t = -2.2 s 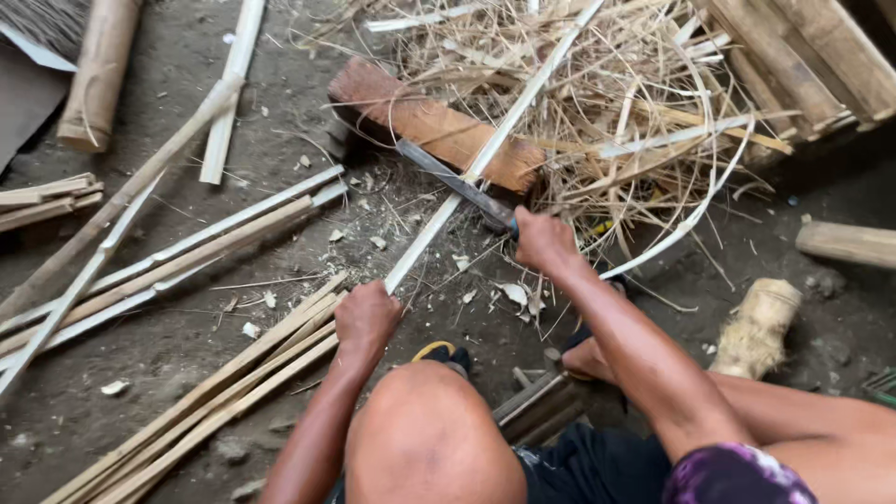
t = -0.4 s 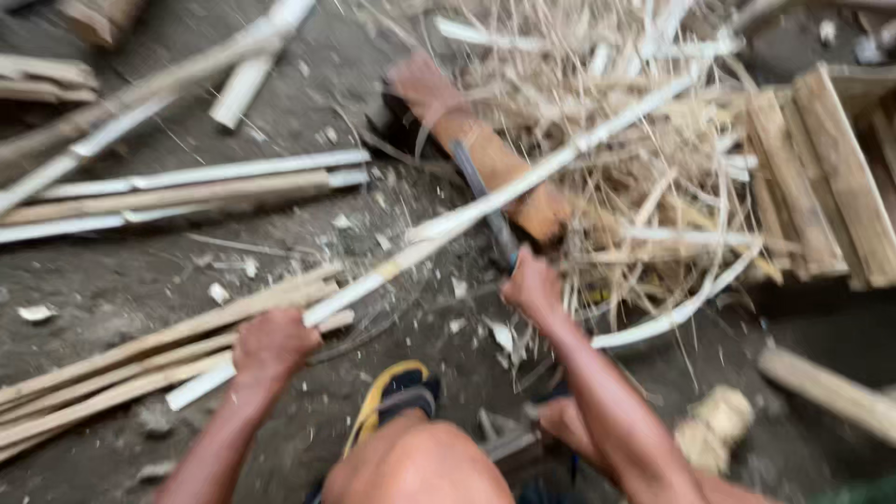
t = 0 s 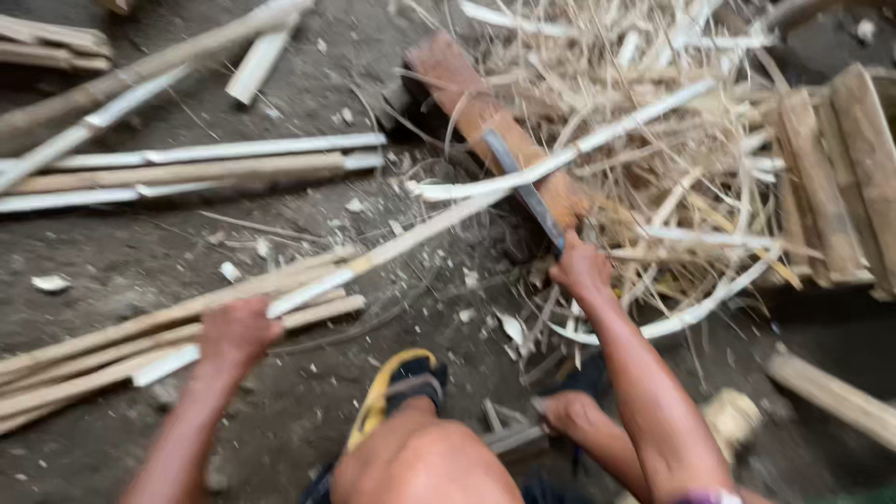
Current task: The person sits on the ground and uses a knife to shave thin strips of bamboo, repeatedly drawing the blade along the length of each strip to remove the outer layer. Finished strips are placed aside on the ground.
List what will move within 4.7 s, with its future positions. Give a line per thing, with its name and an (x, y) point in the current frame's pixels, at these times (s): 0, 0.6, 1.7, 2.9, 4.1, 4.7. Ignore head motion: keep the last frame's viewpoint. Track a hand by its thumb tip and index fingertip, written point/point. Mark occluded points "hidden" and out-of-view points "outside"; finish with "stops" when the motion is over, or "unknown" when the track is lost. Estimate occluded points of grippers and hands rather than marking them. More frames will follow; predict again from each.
long knife with dark handle: (528, 196) (419, 256) (543, 196) (555, 197) (578, 219) (557, 201)
long bamboo strip: (427, 231) (411, 260) (371, 252) (298, 280) outside outside
thin flexible bamboo offcut: hidden hidden (370, 200) (276, 238) (828, 83) (797, 167)
left hand: (285, 323)/(277, 313) (368, 291)/(350, 294) (269, 319)/(253, 312) (256, 289)/(250, 310) outside/(644, 20) (664, 6)/(634, 74)
right hand: (551, 266)/(564, 243) (503, 288)/(502, 268) (563, 270)/(571, 258) (563, 272)/(576, 252) (548, 269)/(566, 269) (546, 257)/(564, 240)

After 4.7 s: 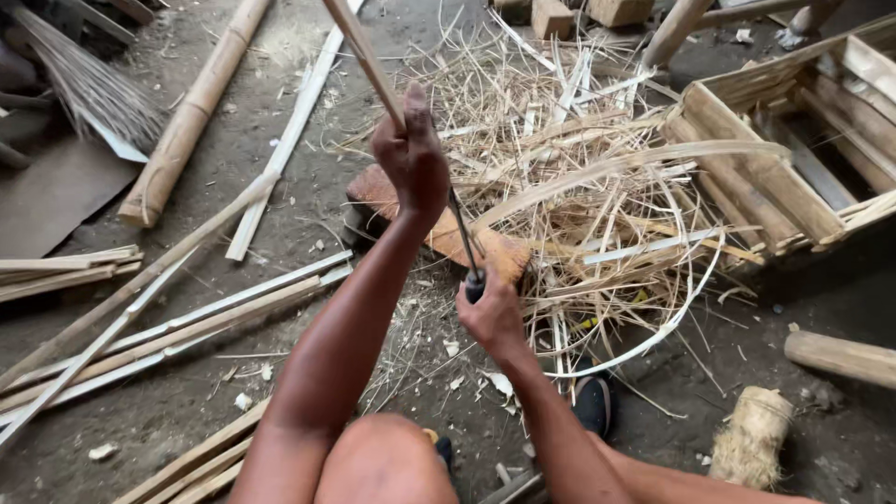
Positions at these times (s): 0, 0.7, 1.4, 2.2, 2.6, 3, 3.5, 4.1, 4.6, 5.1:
long knife with dark handle: (466, 245) (477, 247) (518, 298) (537, 302) (552, 290) (559, 250) (524, 297) (542, 310) (493, 285) (471, 261)
long bamboo strip: (388, 98) (320, 99) (386, 277) (381, 230) (381, 230) (381, 230) (381, 230) (368, 252) (433, 243) (435, 254)
thin flexible bamboo offcut: (623, 161) (686, 230) (686, 230) (708, 187) (572, 212) (470, 254) (452, 240) (561, 221) stops
short flat bamboo offcut: hidden hidden hidden hidden hidden hidden (593, 189) (571, 189) stops
left hand: (411, 104)/(424, 147) (351, 96)/(371, 121) (468, 261)/(475, 262) (685, 225)/(688, 227) (434, 294)/(427, 304) (378, 356)/(377, 352) (416, 320)/(416, 322) (298, 305)/(298, 298) (404, 299)/(378, 271) (394, 332)/(390, 338)
right hand: (470, 294)/(487, 275) (482, 311)/(493, 303) (493, 342)/(502, 343) (505, 317)/(509, 320) (505, 317)/(510, 322) (512, 301)/(524, 305) (500, 337)/(505, 338) (496, 333)/(503, 336) (473, 330)/(489, 328) (498, 320)/(513, 309)

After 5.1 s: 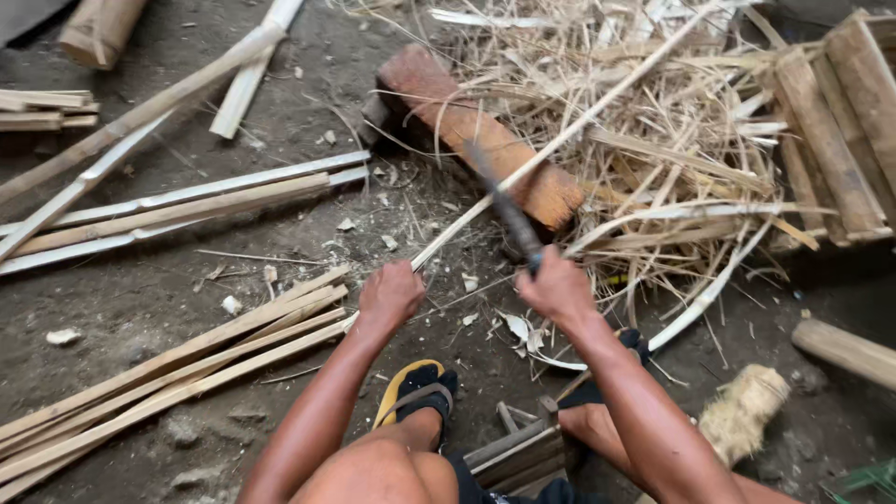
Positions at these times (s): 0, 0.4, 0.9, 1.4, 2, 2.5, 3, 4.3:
long knife with dark handle: (510, 213) (455, 261) (462, 247) (505, 216) (470, 240) (465, 263) (501, 218) (546, 168)
long bamboo strip: (483, 204) (493, 206) (483, 210) (478, 214) (463, 227) (470, 212) (446, 214) (443, 219)
left hand: (409, 278)/(402, 283) (407, 287)/(401, 297) (413, 286)/(408, 291) (412, 280)/(410, 283) (406, 275)/(400, 279) (359, 295)/(354, 301) (315, 316)/(307, 314) (364, 296)/(358, 309)
right hand: (529, 285)/(546, 275) (527, 296)/(525, 277) (521, 302)/(522, 286) (540, 284)/(550, 270) (511, 286)/(532, 272) (530, 294)/(543, 266) (557, 266)/(568, 257) (551, 225)/(574, 228)

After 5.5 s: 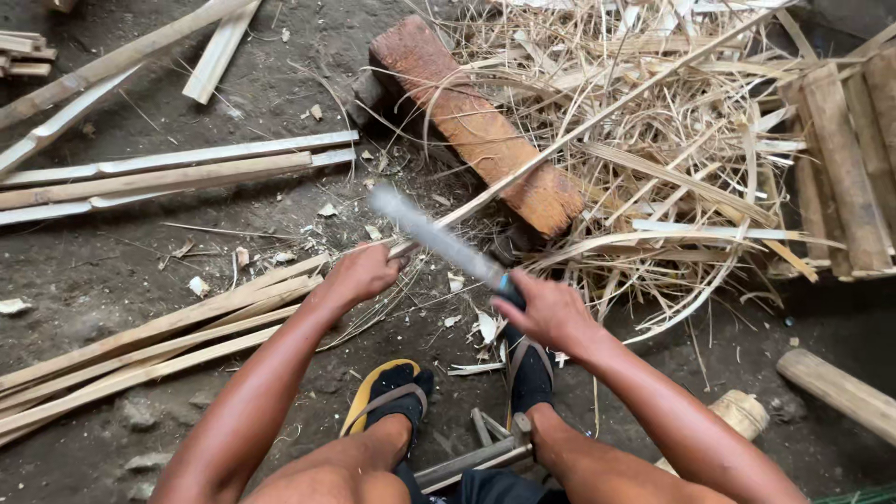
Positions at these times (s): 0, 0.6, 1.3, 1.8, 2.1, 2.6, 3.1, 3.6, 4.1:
long knife with dark handle: (452, 249) (496, 200) (518, 195) (441, 245) (447, 256) (556, 176) (569, 169) (513, 204) (460, 259)
long bamboo strip: (455, 216) (437, 215) (425, 220) (436, 222) (441, 226) (420, 234) (424, 223) (466, 221) (409, 254)
left hand: (402, 257)/(385, 268) (353, 289)/(338, 299) (279, 314)/(264, 325) (374, 262)/(366, 268) (360, 265)/(353, 279) (325, 290)/(312, 296) (283, 301)/(267, 306) (438, 249)/(435, 250) (364, 293)/(355, 305)
right hand: (502, 288)/(519, 270) (517, 263)/(536, 268) (564, 251)/(581, 247) (487, 293)/(510, 281) (498, 291)/(521, 273) (560, 235)/(580, 235) (583, 219)/(603, 211) (552, 264)/(570, 261) (524, 301)/(540, 276)

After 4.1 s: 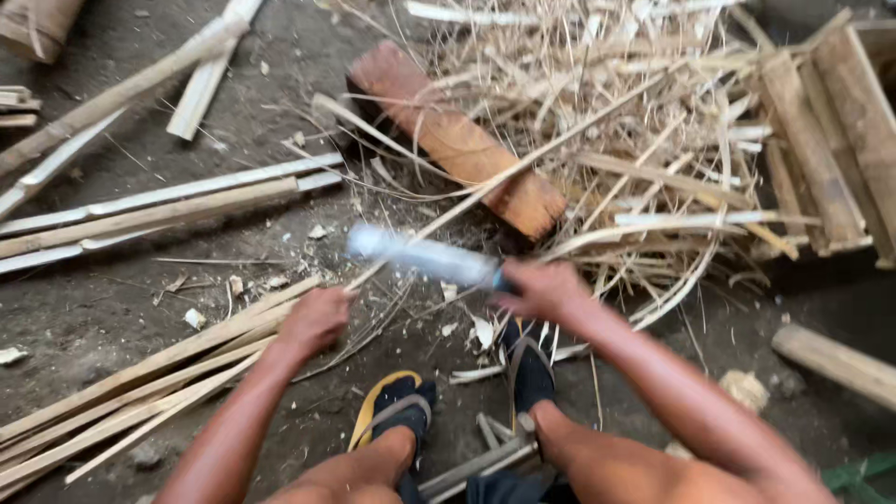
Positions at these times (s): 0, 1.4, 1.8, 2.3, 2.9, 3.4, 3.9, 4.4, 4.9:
long knife with dark handle: (434, 260) (478, 190) (514, 158) (557, 128) (538, 162) (517, 159) (527, 195) (565, 167) (451, 228)
long bamboo strip: (385, 260) (368, 245) (308, 273) (296, 274) (332, 263) (299, 293) (321, 287) (336, 268) (338, 273)
left hand: (342, 302)/(335, 315) (365, 264)/(354, 273) (293, 294)/(285, 299) (277, 302)/(273, 308) (341, 266)/(316, 299) (294, 305)/(272, 339) (308, 303)/(292, 310) (360, 259)/(350, 266) (362, 265)/(355, 276)
right hand: (499, 296)/(514, 270) (503, 254)/(531, 245) (535, 228)/(555, 223) (577, 190)/(594, 180) (558, 233)/(572, 233) (546, 220)/(561, 215) (568, 237)/(593, 226) (576, 231)/(601, 241) (498, 278)/(523, 267)

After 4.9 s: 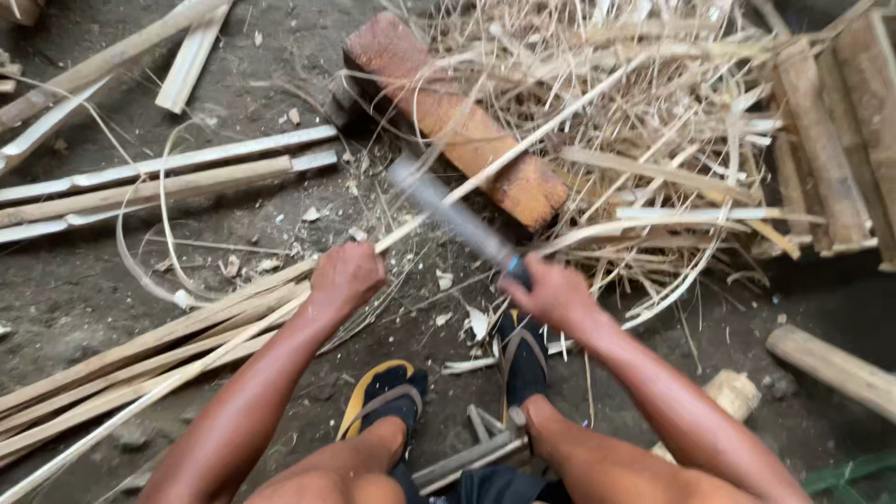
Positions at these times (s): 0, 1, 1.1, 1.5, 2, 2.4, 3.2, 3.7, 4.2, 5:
long knife with dark handle: (465, 225) (462, 241) (464, 234) (506, 177) (488, 197) (602, 158) (680, 199) (594, 219) (570, 256) (623, 206)
long bamboo strip: (350, 266) (364, 271) (363, 267) (314, 278) (293, 287) (286, 277) (316, 258) (316, 258) (316, 258) (377, 151)
bunch of curly bamboo shavings: hidden (323, 266) (322, 259) (318, 284) (323, 299) (342, 318) (492, 234) (506, 196) (561, 162) hidden
left hand: (374, 259)/(367, 270) (383, 260)/(373, 275) (384, 262)/(376, 275) (308, 291)/(305, 300) (273, 309)/(280, 306) (304, 339)/(269, 274) (523, 213)/(519, 209) (508, 230)/(497, 214) (552, 181)/(548, 177) (345, 202)/(339, 209)
right hand: (510, 278)/(536, 268) (511, 286)/(538, 277) (515, 282)/(541, 271) (542, 241)/(573, 238) (535, 256)/(556, 249) (604, 222)/(623, 244) (586, 287)/(591, 276) (567, 304)/(570, 308) (555, 313)/(556, 323) (638, 286)/(651, 292)

